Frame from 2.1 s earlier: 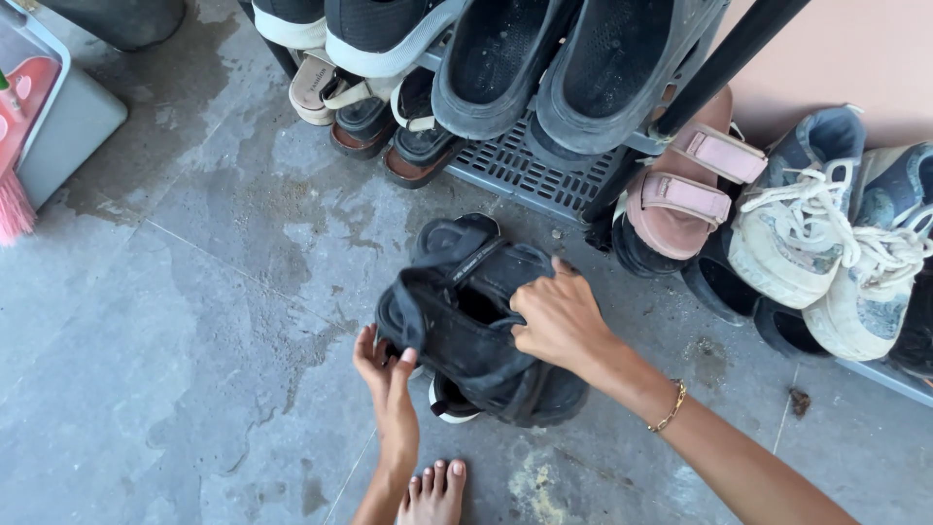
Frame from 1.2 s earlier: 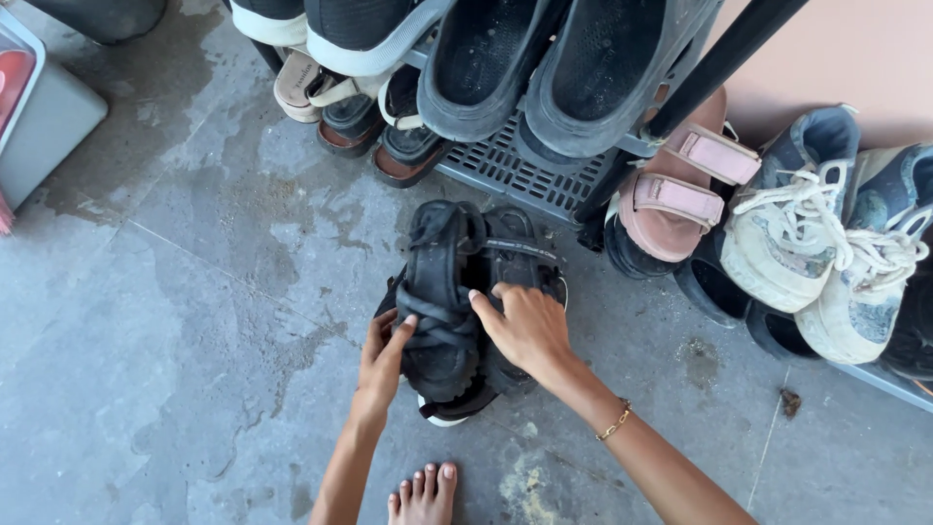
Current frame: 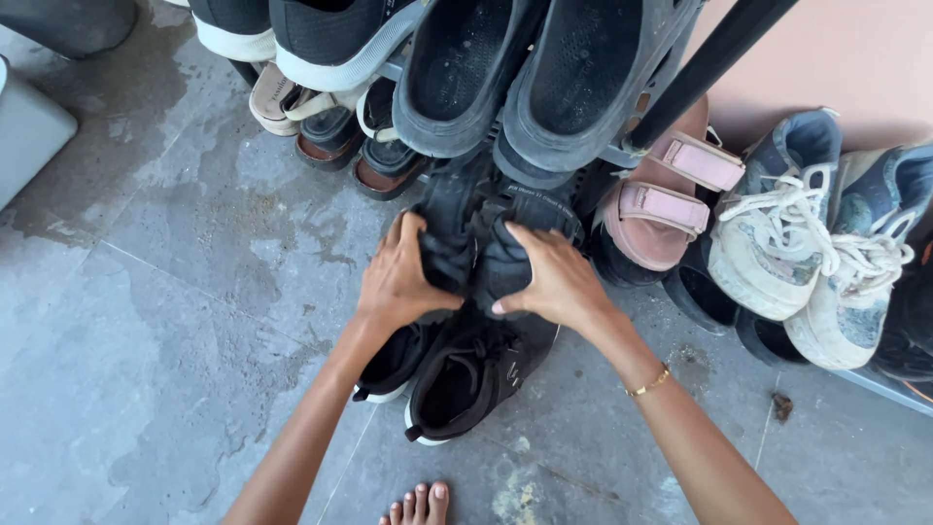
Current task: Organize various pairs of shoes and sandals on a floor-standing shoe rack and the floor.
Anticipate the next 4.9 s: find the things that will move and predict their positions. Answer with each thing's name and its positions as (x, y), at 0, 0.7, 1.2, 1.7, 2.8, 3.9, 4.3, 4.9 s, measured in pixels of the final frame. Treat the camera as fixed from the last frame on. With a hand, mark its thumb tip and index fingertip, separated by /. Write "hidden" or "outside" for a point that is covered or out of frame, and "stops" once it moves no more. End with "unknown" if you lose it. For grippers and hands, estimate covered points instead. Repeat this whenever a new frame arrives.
black strappy sandal: (449, 230) (468, 181) (477, 173) (481, 171) (510, 328) (588, 391) (572, 395) (572, 395)
black strappy sandal with lettered strap: (518, 233) (507, 205) (508, 209) (508, 209) (585, 343) (641, 425) stops
black lace-up sneaker: (394, 360) (394, 360) (394, 360) (394, 360) (394, 360) (394, 360) (394, 360) (398, 314)
left hand: (456, 303)/(421, 225) (470, 212)/(459, 139) (485, 199)/(474, 144) (485, 198)/(477, 155) (527, 428)/(474, 352) (586, 487)/(571, 424) (548, 437)/(517, 388) (512, 417)/(493, 396)
right hand: (499, 313)/(512, 221) (490, 223)/(514, 172) (500, 211)/(517, 188) (498, 211)/(517, 198) (585, 476)/(577, 367) outside/(633, 446) (635, 490)/(622, 416) (438, 327)/(391, 303)

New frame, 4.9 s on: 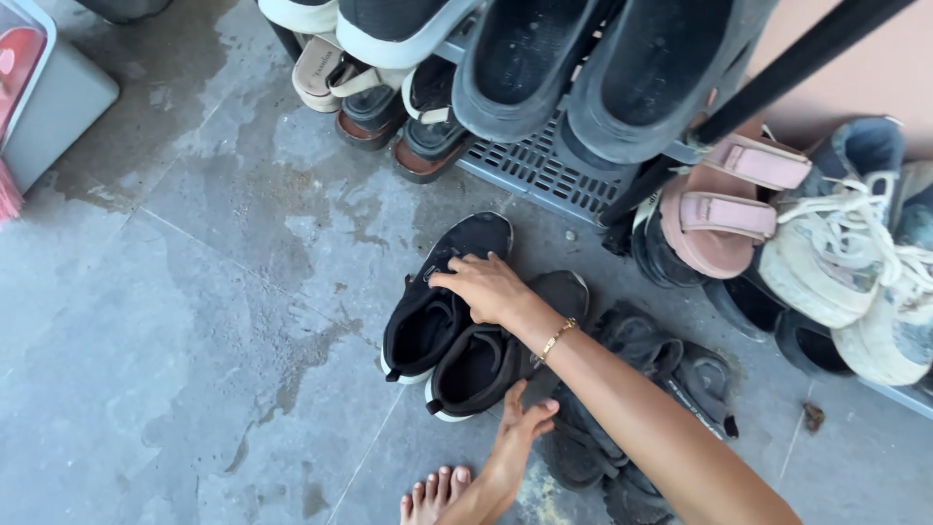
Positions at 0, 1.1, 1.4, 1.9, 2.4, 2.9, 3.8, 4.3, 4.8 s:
black lace-up sneaker: (442, 296) (497, 289) (497, 291) (497, 299) (550, 258) (556, 221) (555, 209) (553, 204) (561, 187)
black lace-up sneaker: (496, 354) (429, 281) (427, 281) (425, 284) (475, 228) (493, 188) (492, 175) (488, 170) (500, 156)
left hand: (551, 406)/(528, 384) (460, 365)/(380, 301) (453, 363)/(375, 307) (451, 359)/(384, 311) (484, 300)/(423, 238) (498, 225)/(455, 163) (443, 204)/(453, 205) (457, 206)/(461, 210) (475, 176)/(484, 179)
right hand: (480, 311)/(432, 284) (506, 347)/(553, 301) (516, 344)/(539, 316) (515, 359)/(529, 323) (560, 319)/(577, 292) (569, 250)/(586, 234) (526, 276)/(511, 271) (526, 276)/(515, 260) (543, 246)/(530, 232)

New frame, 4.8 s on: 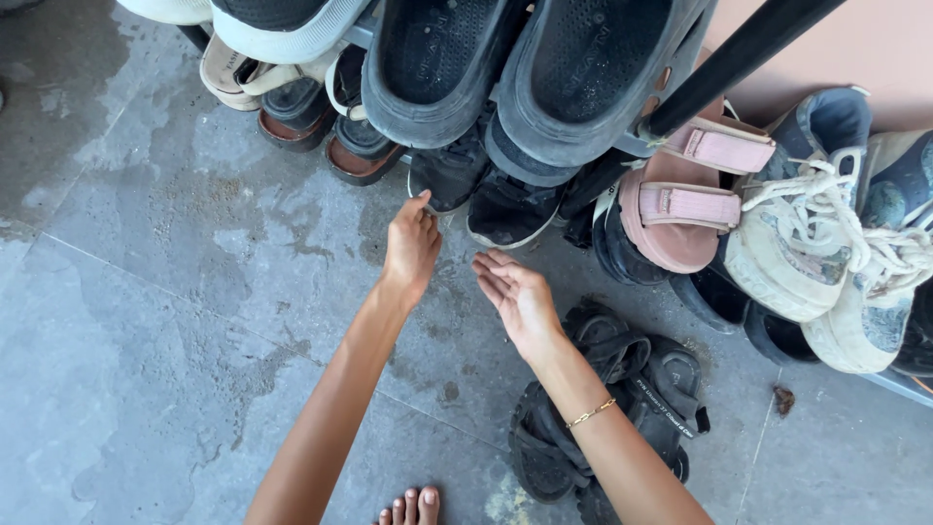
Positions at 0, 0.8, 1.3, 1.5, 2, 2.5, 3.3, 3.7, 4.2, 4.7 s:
black strappy sandal: (577, 394) (577, 394) (577, 394) (596, 421) (591, 407) (595, 419) (466, 299) (443, 218) (447, 190) (435, 190)
black strappy sandal with lettered strap: (653, 424) (653, 424) (653, 424) (653, 424) (648, 432) (648, 435) (541, 326) (524, 241) (516, 226) (524, 228)
black lace-up sneaker: (515, 207) (518, 199) (481, 230) stops
black lace-up sneaker: (448, 172) (451, 168) (465, 182) stops
left hand: (421, 195)/(433, 195) (431, 190)/(432, 192) (564, 323)/(536, 297) (595, 366)/(576, 343) (576, 379)/(562, 366) (578, 392)/(560, 378) (449, 273)/(444, 267) (431, 165)/(422, 167) (431, 131)/(409, 117) (393, 204)/(377, 175)
right hand: (501, 268)/(486, 251) (513, 251)/(499, 241) (628, 324)/(610, 296) (691, 358)/(677, 331) (715, 422)/(706, 408) (691, 467)/(683, 447) (590, 335)/(573, 330) (567, 209)/(565, 193) (565, 188)/(564, 191) (514, 288)/(567, 205)

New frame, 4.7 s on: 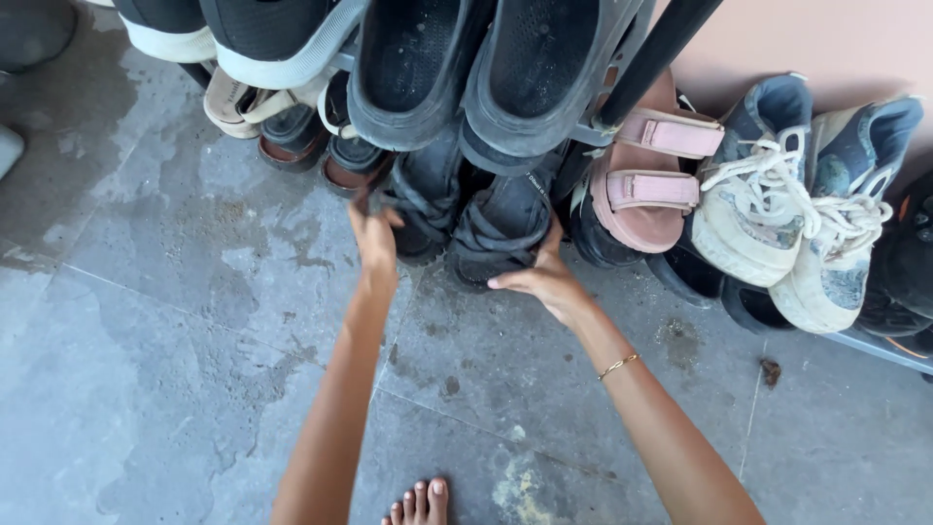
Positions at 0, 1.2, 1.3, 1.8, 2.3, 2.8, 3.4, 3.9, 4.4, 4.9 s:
black strappy sandal: (421, 197) (429, 172) (431, 173) (432, 169) (426, 170) (429, 201) stops
black strappy sandal with lettered strap: (503, 226) (496, 190) (495, 190) (495, 191) (494, 193) (492, 226) stops
dark grey rubber clog: (415, 67) (415, 67) (415, 67) (415, 67) (415, 67) (415, 67) (415, 67) (415, 67) (415, 67) (411, 102)
dark grey rubber clog: (542, 73) (542, 73) (542, 73) (542, 73) (542, 73) (542, 73) (542, 73) (542, 73) (542, 73) (532, 112)
left hand: (383, 212)/(368, 186) (412, 173)/(412, 176) (411, 172)/(401, 179) (413, 169)/(414, 173) (434, 211)/(397, 196) (439, 225)/(399, 203) (455, 245)/(423, 216) (550, 246)/(541, 206) (592, 192)/(557, 149) (432, 167)/(346, 138)
right hand: (492, 281)/(541, 202) (494, 206)/(487, 206) (494, 206)/(487, 207) (496, 208)/(493, 213) (498, 227)/(495, 225) (503, 231)/(492, 228) (521, 235)/(503, 235) (590, 235)/(548, 231) (652, 216)/(626, 185) (589, 216)/(587, 182)

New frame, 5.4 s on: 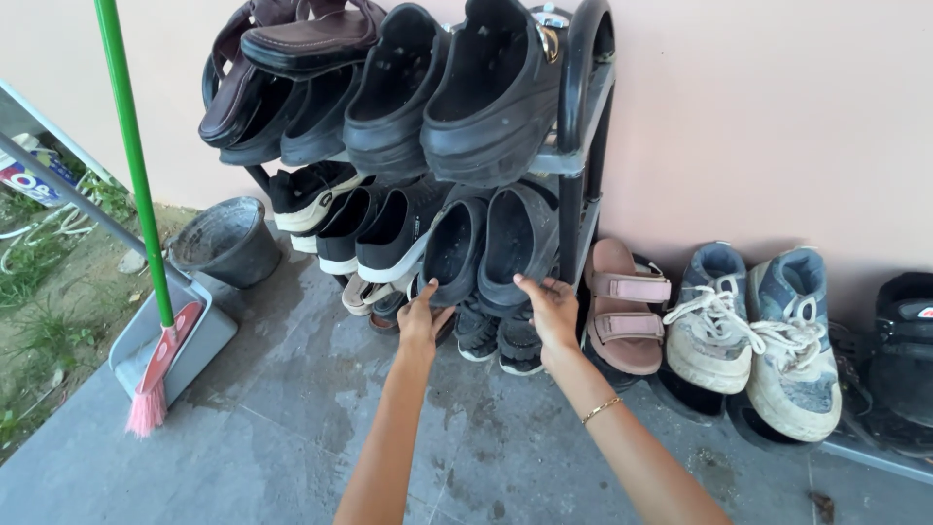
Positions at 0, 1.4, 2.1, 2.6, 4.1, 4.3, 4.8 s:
dark grey rubber clog: (453, 248) (432, 231) (459, 239) (461, 238) (435, 195) stops
dark grey rubber clog: (516, 244) (507, 237) (516, 234) (518, 235) (493, 203) stops
black slip-on shoe with white sole: (347, 227) (347, 227) (347, 227) (347, 227) (347, 227) (347, 227) (317, 198)
black slip-on shoe with white sole: (398, 230) (398, 230) (398, 230) (398, 230) (398, 230) (398, 230) (382, 204)
left hand: (434, 282)/(436, 289) (410, 269)/(416, 270) (446, 270)/(447, 280) (426, 276)/(439, 281) (283, 267)/(280, 280) (273, 235)/(273, 248) (296, 221)/(306, 235)
right hand: (517, 278)/(541, 282) (505, 271)/(519, 274) (517, 269)/(541, 273) (522, 295)/(533, 262) (402, 278)/(399, 265) (354, 250)/(354, 241) (322, 236)/(341, 202)

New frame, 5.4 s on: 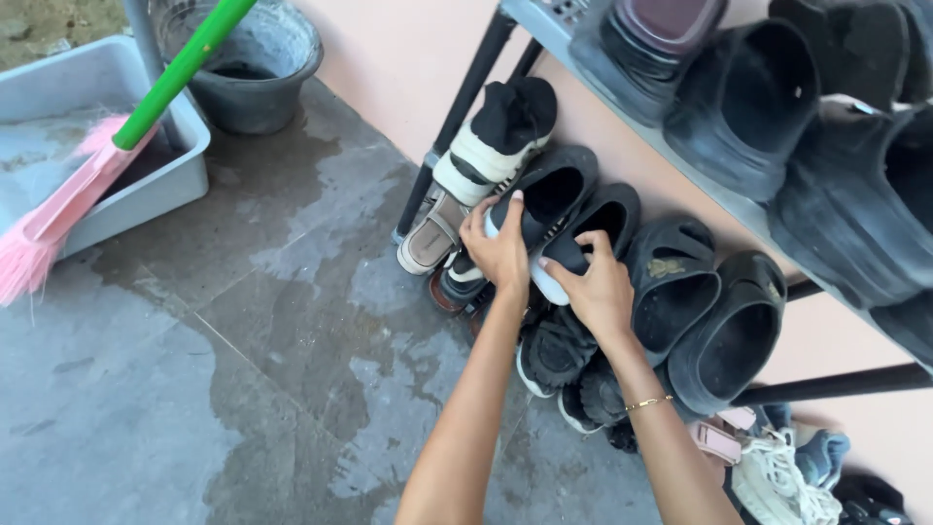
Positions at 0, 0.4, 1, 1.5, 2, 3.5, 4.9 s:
black slip-on shoe with white sole: (542, 200) (562, 205) (570, 214) stops
black slip-on shoe with white sole: (590, 238) (602, 237) (614, 248) stops
black and cream chunky sneaker: (504, 128) (504, 128) (504, 131) (506, 131) (520, 128) (553, 161) (537, 161)
black and cream chunky sneaker: (464, 175) (464, 175) (464, 175) (464, 175) (451, 159) (486, 143) (490, 132)
left hand: (510, 196)/(494, 200) (535, 215)/(508, 207) (480, 167)/(431, 192) (458, 153)/(440, 158) (496, 147)/(455, 156) (475, 177)/(432, 175) (513, 188)/(489, 182)
right hand: (542, 264)/(584, 238) (560, 270)/(587, 249) (566, 282)/(596, 269) (529, 187)/(528, 177) (512, 176)/(521, 148) (556, 182)/(540, 179) (514, 196)/(563, 170)

